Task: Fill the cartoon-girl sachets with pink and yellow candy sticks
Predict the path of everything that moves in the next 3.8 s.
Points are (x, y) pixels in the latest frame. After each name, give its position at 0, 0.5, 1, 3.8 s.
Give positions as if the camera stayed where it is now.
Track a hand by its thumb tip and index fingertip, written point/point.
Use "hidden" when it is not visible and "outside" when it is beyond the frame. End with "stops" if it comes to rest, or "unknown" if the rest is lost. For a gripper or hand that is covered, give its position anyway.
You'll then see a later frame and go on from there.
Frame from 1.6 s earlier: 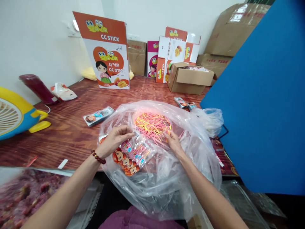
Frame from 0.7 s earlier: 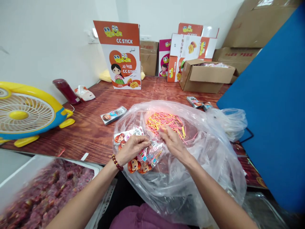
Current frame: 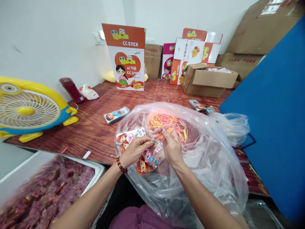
cartoon-girl sachet: (148, 157) (146, 151) (142, 141) (146, 155)
bunch of pink and yellow candy sticks: (163, 135) (151, 140) (145, 134) hidden
left hand: (155, 142)/(153, 148) (155, 137)/(155, 137) (145, 129)/(149, 131) (136, 134)/(136, 128)
right hand: (163, 130)/(159, 131) (156, 126)/(150, 126) (173, 107)/(166, 108) (181, 135)/(183, 133)

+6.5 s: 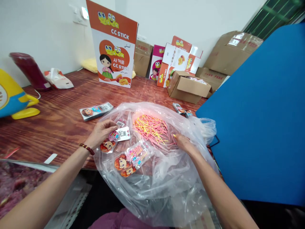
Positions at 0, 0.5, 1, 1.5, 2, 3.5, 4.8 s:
cartoon-girl sachet: (115, 139) (115, 139) (117, 139) (118, 139) (118, 138) (139, 160) (141, 153)
bunch of pink and yellow candy sticks: (174, 137) (172, 136) (169, 134) (167, 136) (168, 135) (174, 131) (146, 142)
left hand: (121, 127)/(118, 128) (122, 128)/(119, 128) (123, 128)/(120, 129) (124, 127)/(120, 128) (126, 127)/(122, 127) (146, 146)/(143, 154) (143, 137)/(147, 137)

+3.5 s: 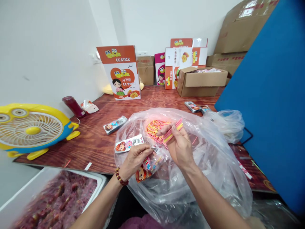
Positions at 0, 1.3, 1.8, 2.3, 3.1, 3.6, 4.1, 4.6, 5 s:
cartoon-girl sachet: (148, 163) (147, 156) (146, 159) (145, 159) (141, 161) (142, 162) stops
bunch of pink and yellow candy sticks: (173, 131) (150, 146) (149, 149) (148, 149) (145, 149) (148, 152) (146, 155) stops
left hand: (152, 150)/(151, 157) (147, 141)/(152, 141) (150, 148)/(150, 145) (148, 147)/(147, 148) (148, 151)/(149, 153) (149, 153)/(150, 157) (148, 154)/(147, 158) (149, 153)/(150, 155) (150, 154)/(150, 155)
right hand: (171, 126)/(168, 129) (157, 140)/(158, 143) (154, 138)/(158, 142) (149, 143)/(155, 146) (148, 136)/(150, 141) (151, 143)/(153, 147) (149, 142)/(150, 146) (149, 136)/(153, 140) (151, 143)/(150, 145)

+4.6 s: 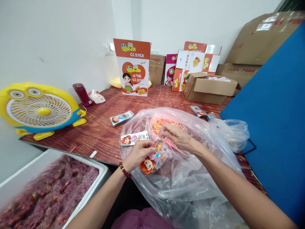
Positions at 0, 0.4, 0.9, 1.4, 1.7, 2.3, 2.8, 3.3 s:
cartoon-girl sachet: (152, 157) (151, 158) (154, 157) (152, 155) (152, 155) (153, 157) (153, 159) (164, 181)
bunch of pink and yellow candy sticks: (157, 148) (157, 150) (159, 147) (156, 145) (155, 146) (156, 147) (157, 149) (169, 172)
left hand: (160, 149)/(159, 150) (160, 150)/(159, 151) (161, 150)/(161, 148) (159, 147)/(157, 146) (159, 147)/(158, 142) (161, 149)/(159, 149) (163, 151)/(161, 149) (168, 180)/(164, 180)
right hand: (161, 132)/(164, 137) (162, 139)/(161, 141) (167, 123)/(166, 125) (163, 132)/(165, 131) (158, 137)/(169, 142) (160, 136)/(169, 140) (161, 140)/(172, 143) (177, 164)/(187, 169)

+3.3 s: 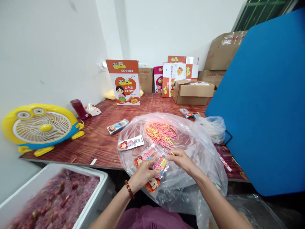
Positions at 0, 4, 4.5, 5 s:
cartoon-girl sachet: (157, 173) (149, 154) stops
left hand: (161, 172)/(158, 173) (134, 131)/(135, 132) (136, 130)/(135, 132) (139, 135)/(138, 135)
right hand: (166, 157)/(174, 161) (162, 130)/(162, 130) (167, 128)/(166, 126) unknown

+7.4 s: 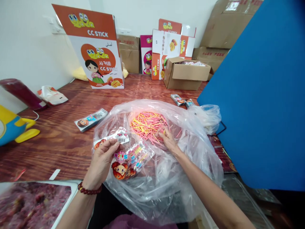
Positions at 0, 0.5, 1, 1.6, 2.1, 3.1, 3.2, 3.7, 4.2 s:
cartoon-girl sachet: (120, 157) (120, 159) (125, 161) (122, 165) (122, 162) (125, 168) (124, 166) (127, 159) (120, 161)
bunch of pink and yellow candy sticks: (164, 134) (164, 135) (164, 131) (139, 128) (135, 137) (139, 135) (138, 137) (130, 146) (121, 152)
left hand: (121, 144)/(119, 143) (120, 145)/(119, 143) (129, 146)/(126, 148) (128, 150)/(127, 155) (130, 149)/(126, 154) (131, 148)/(132, 155) (131, 147)/(132, 153) (131, 144)/(132, 146) (118, 143)/(124, 144)
right hand: (159, 133)/(159, 132) (160, 135)/(159, 136) (162, 124)/(161, 124) (139, 121)/(138, 123) (135, 142)/(133, 145) (137, 129)/(133, 133) (135, 133)/(130, 136) (131, 132)/(126, 135) (138, 118)/(135, 119)

